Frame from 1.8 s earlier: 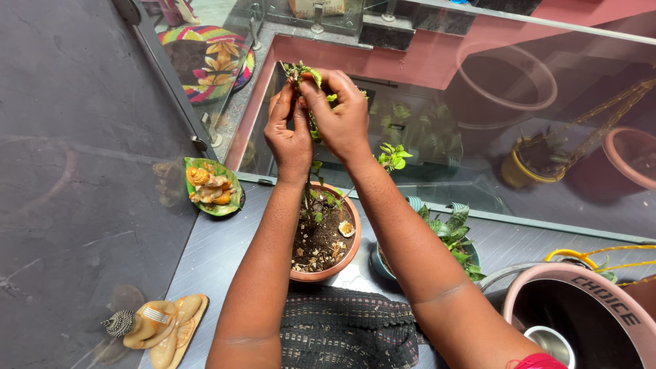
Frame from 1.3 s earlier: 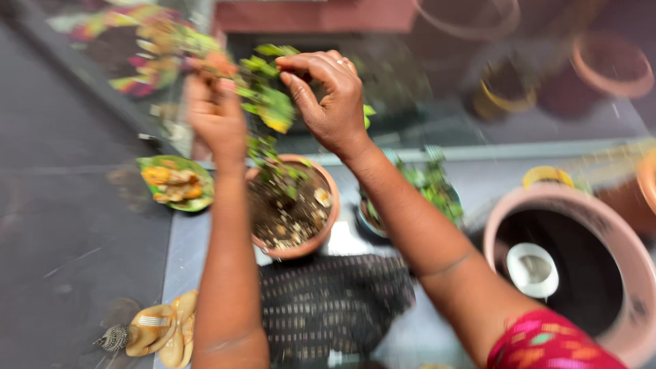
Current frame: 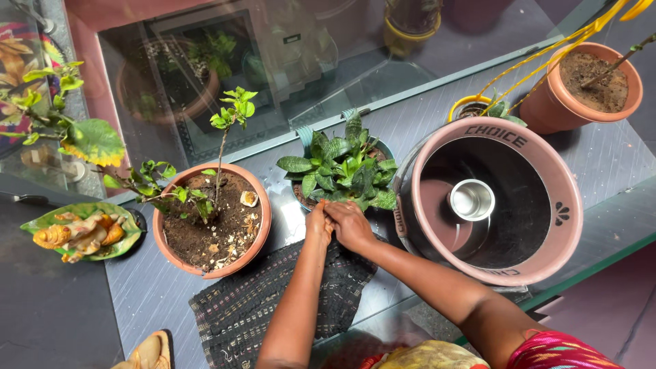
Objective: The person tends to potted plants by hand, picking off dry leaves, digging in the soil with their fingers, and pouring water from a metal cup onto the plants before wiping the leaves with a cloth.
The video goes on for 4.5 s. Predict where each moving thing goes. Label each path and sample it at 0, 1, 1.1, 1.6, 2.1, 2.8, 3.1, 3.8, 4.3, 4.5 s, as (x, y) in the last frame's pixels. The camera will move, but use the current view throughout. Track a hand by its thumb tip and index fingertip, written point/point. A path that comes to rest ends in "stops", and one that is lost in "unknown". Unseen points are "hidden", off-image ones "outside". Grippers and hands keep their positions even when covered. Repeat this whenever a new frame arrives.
left hand: (322, 198)/(329, 200) (293, 183)/(294, 182) (291, 173)/(290, 171) (285, 165)/(296, 163) (292, 170)/(297, 167) (327, 200)/(327, 201) (325, 201)/(337, 206) (322, 214)/(322, 206) (329, 219)/(332, 212) (332, 214)/(334, 207)
right hand: (339, 218)/(328, 204) (317, 186)/(304, 170) (314, 185)/(304, 165) (341, 171)/(332, 149) (360, 144)/(361, 126) (355, 191)/(350, 169) (353, 215)/(346, 196) (440, 187)/(438, 184) (405, 219)/(405, 209) (406, 223)/(410, 221)

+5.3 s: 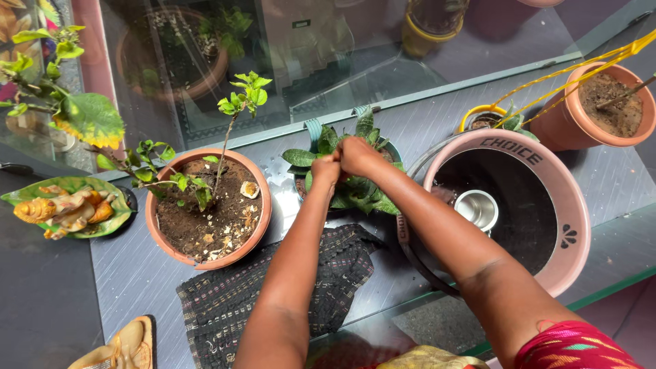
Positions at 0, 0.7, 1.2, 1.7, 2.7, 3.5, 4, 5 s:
stainless steel cup: (476, 210) (476, 210) (476, 210) (464, 199) (476, 203) (318, 285) (204, 276) (213, 213)
left hand: (341, 163)/(345, 160) (342, 163)/(342, 165) (338, 189)/(329, 164) (357, 201)/(350, 185) (452, 242)/(454, 220) (352, 252)/(267, 217) (267, 263)/(208, 242) (261, 206)/(255, 199)
right hand: (342, 166)/(341, 159) (349, 164)/(347, 163) (447, 164)/(443, 154) (438, 210)/(443, 206) (487, 206)/(482, 194) (352, 256)/(340, 262) (245, 259)/(257, 232) (238, 219)/(247, 196)

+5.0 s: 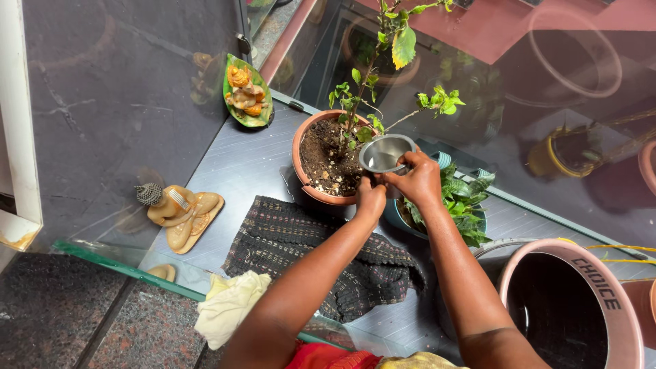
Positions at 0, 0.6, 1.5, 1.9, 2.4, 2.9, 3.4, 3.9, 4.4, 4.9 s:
left hand: (383, 186)/(380, 178) (391, 186)/(373, 160) (395, 189)/(376, 165) stops
right hand: (384, 176)/(403, 166) (378, 174)/(418, 123) (376, 180)/(393, 141) stops

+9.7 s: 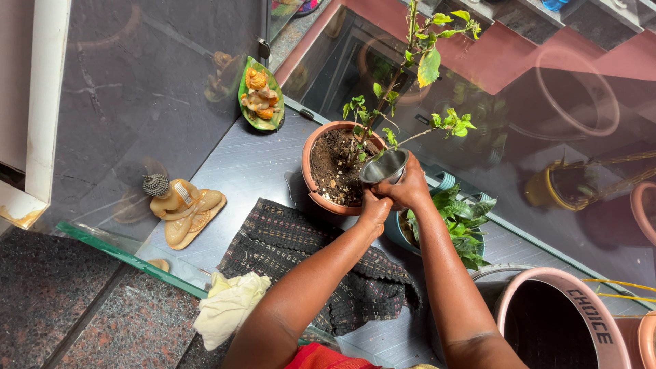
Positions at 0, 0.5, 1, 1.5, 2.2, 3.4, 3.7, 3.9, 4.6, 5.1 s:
stainless steel cup: (384, 167) (385, 168) (385, 168) (384, 168) (386, 168) (464, 214) (455, 220) (448, 216) stops
left hand: (396, 199)/(380, 177) (394, 202)/(380, 178) (395, 201)/(381, 177) (395, 201)/(380, 178) (395, 202)/(383, 178) (456, 254)/(446, 217) (455, 255)/(442, 225) (446, 250)/(435, 223) (444, 247)/(432, 222) (443, 247)/(428, 220)
right hand: (378, 189)/(398, 151) (378, 190)/(399, 151) (378, 190)/(398, 152) (377, 190)/(398, 151) (378, 190)/(400, 151) (450, 231)/(489, 203) (445, 235)/(477, 209) (437, 232)/(473, 207) stops

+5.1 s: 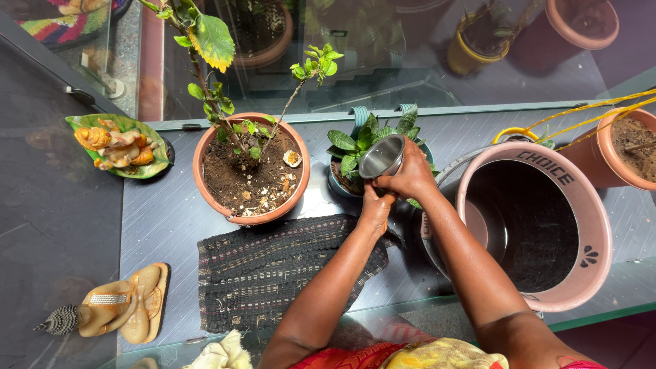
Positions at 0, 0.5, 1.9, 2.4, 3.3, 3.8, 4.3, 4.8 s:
stainless steel cup: (382, 158) (402, 146) (416, 148) (423, 148) (425, 142) (425, 142) (420, 142) (417, 142)
left hand: (399, 190)/(374, 167) (417, 180)/(395, 157) (429, 184)/(408, 160) (435, 184)/(412, 158) (433, 182)/(421, 158) (434, 181)/(420, 158) (427, 181)/(418, 161) (425, 182)/(414, 160)
right hand: (378, 185)/(398, 136) (394, 172)/(416, 129) (408, 174)/(431, 132) (412, 170)/(437, 131) (416, 166)/(455, 121) (416, 165)/(453, 122) (411, 168)/(453, 123) (409, 168)/(450, 123)

